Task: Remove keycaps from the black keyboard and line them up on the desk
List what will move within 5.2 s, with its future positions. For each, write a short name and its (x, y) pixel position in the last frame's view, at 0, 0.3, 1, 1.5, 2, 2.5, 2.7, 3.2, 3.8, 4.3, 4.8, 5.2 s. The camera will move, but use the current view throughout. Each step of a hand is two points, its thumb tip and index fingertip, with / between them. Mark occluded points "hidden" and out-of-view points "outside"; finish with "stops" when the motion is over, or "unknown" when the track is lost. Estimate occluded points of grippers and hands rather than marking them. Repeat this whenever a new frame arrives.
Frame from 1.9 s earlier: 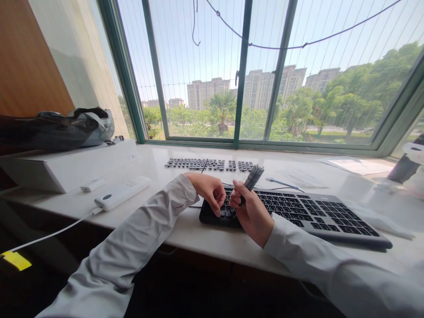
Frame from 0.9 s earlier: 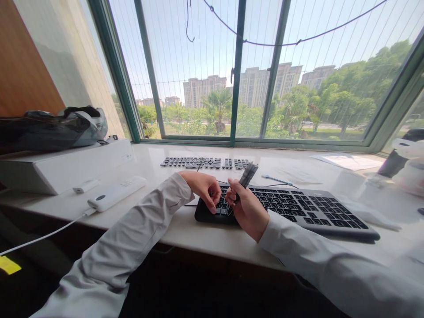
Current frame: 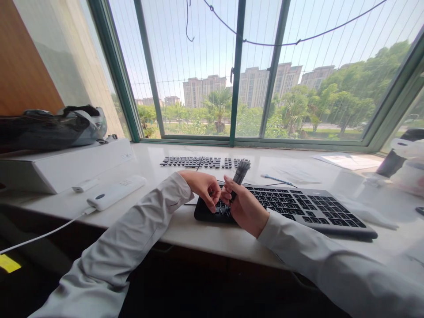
black keycap puller with brush: (238, 178) (235, 178) (234, 177) (233, 175) (236, 178) (241, 175) (242, 177) (236, 178) (227, 180) (229, 183) (237, 190) (258, 162)
left hand: (213, 214)/(212, 207) (215, 213)/(213, 206) (214, 215)/(212, 206) (213, 216)/(213, 207) (214, 215)/(213, 208) (218, 213)/(222, 209) (221, 212)/(222, 209) (220, 212)/(221, 207) (215, 220)/(224, 207) (218, 216)/(225, 205) (218, 215)/(222, 205) (222, 171)/(223, 169)
right hand: (224, 175)/(228, 189) (222, 177)/(224, 193) (224, 173)/(224, 191) (222, 170)/(224, 188) (224, 172)/(227, 187) (229, 170)/(231, 187) (230, 171)/(233, 187) (222, 177)/(224, 191) (210, 182)/(218, 199) (213, 185)/(220, 201) (217, 187)/(222, 205) (242, 159)/(246, 178)

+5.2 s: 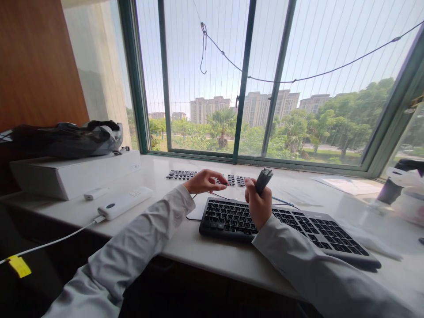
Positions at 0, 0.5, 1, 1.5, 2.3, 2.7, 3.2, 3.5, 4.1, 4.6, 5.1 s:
black keycap puller with brush: (262, 183) (247, 185) (246, 185) (246, 186) (246, 186) (249, 186) (243, 190) (243, 192) (241, 194) stops
left hand: (227, 189)/(228, 186) (186, 178)/(186, 176) (186, 181)/(186, 179) (186, 181)/(186, 179) (194, 167)/(190, 169) (222, 204)/(216, 206) (223, 217)/(221, 216) (220, 219)/(216, 221) (218, 224)/(216, 227) stops
right hand: (246, 179)/(250, 196) (238, 185)/(245, 200) (237, 186)/(244, 200) (236, 186)/(244, 200) (236, 186)/(243, 200) (233, 185)/(241, 197) (227, 190)/(233, 200) (229, 190)/(231, 196) (228, 191)/(228, 192) (227, 192)/(227, 194) (224, 193)/(226, 196)

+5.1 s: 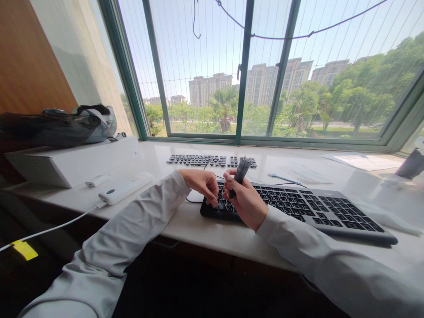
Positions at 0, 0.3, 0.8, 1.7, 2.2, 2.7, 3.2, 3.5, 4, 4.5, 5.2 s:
black keycap puller with brush: (240, 175) (238, 175) (234, 175) (229, 174) (232, 174) (228, 180) (227, 188) (232, 179) (242, 170) (249, 167) (253, 166)
small black keycap: (222, 207) (222, 207) (222, 207) (222, 207) (222, 207) hidden hidden hidden (224, 199) (231, 191) (232, 190)
left hand: (216, 206)/(215, 209) (216, 206)/(215, 209) (215, 207)/(214, 209) (210, 207)/(212, 207) (215, 208)/(218, 203) (215, 211)/(221, 202) (216, 207)/(217, 201) (217, 210)/(222, 202) (223, 205)/(225, 198) (232, 196)/(234, 189) (231, 195)/(233, 191)
right hand: (223, 173)/(226, 177) (222, 173)/(225, 177) (219, 176)/(221, 178) (215, 176)/(215, 177) (219, 176)/(219, 186) (215, 183)/(215, 192) (211, 192)/(214, 200) (217, 180)/(218, 189) (227, 171)/(229, 179) (235, 163)/(237, 175) (241, 159)/(242, 174)

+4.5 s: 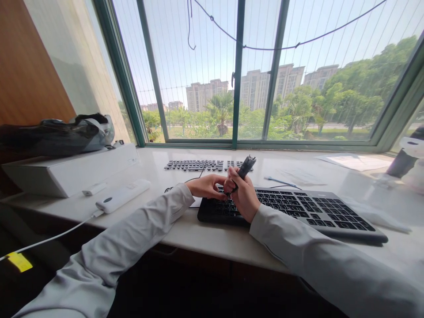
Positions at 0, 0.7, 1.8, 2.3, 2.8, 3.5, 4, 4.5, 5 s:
black keycap puller with brush: (243, 171) (247, 170) (236, 171) (236, 172) (236, 172) stops
small black keycap: (227, 195) (228, 193) (226, 174) (224, 177) (224, 177) (224, 180) (225, 178) (219, 171) (178, 166)
left hand: (229, 200)/(231, 193) (228, 199)/(229, 195) (226, 178)/(225, 172) (225, 180)/(227, 173) (228, 183)/(223, 176) (228, 186)/(224, 178) (226, 183)/(225, 178) (218, 173)/(218, 169) (178, 167)/(178, 165)
right hand: (230, 168)/(233, 179) (235, 164)/(237, 178) (227, 174)/(235, 184) (227, 176)/(233, 183) (226, 176)/(233, 184) (226, 178)/(235, 186) (226, 177)/(233, 185) (230, 177)/(234, 183) (230, 180)/(233, 185)

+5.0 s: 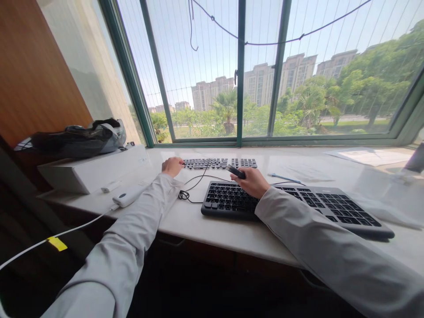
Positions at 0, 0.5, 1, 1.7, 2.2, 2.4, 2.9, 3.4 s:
black keycap puller with brush: (237, 172) (234, 175) (233, 176) (233, 176) (241, 163) (241, 164) (240, 164) (246, 165)
black keyboard: (294, 207) (294, 207) (294, 207) (294, 207) (294, 207) (294, 207) (292, 207) (309, 208)
left hand: (184, 166)/(184, 163) (185, 168)/(187, 167) (185, 168)/(187, 167) (185, 166)/(187, 164) (213, 176)/(212, 178) (217, 194)/(217, 193) (201, 207)/(202, 192) (215, 208)/(211, 194)
right hand: (232, 177)/(235, 181) (231, 180)/(233, 184) (230, 181)/(233, 185) (229, 181)/(232, 185) (229, 163)/(227, 172) (227, 162)/(230, 172) (227, 161)/(231, 172) (230, 162)/(237, 172)

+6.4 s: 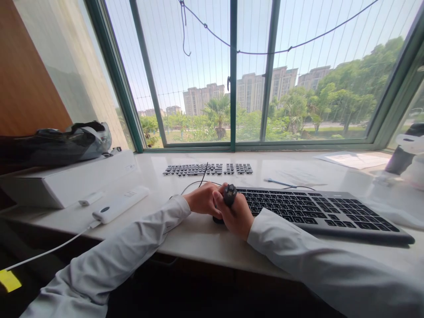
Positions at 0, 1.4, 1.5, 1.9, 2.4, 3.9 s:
black keycap puller with brush: (229, 195) (259, 165) (260, 166) (253, 166) (250, 167) (250, 168)
small black keycap: hidden (225, 183) (219, 177) (174, 167) hidden hidden
left hand: (223, 215)/(218, 207) (227, 188)/(226, 182) (220, 180)/(218, 174) (176, 169)/(175, 166) (175, 175)/(175, 173) (174, 168)/(176, 166)
right hand: (214, 195)/(217, 204) (242, 162)/(247, 174) (241, 162)/(247, 174) (236, 166)/(244, 176) (235, 167)/(242, 177) (234, 168)/(240, 178)

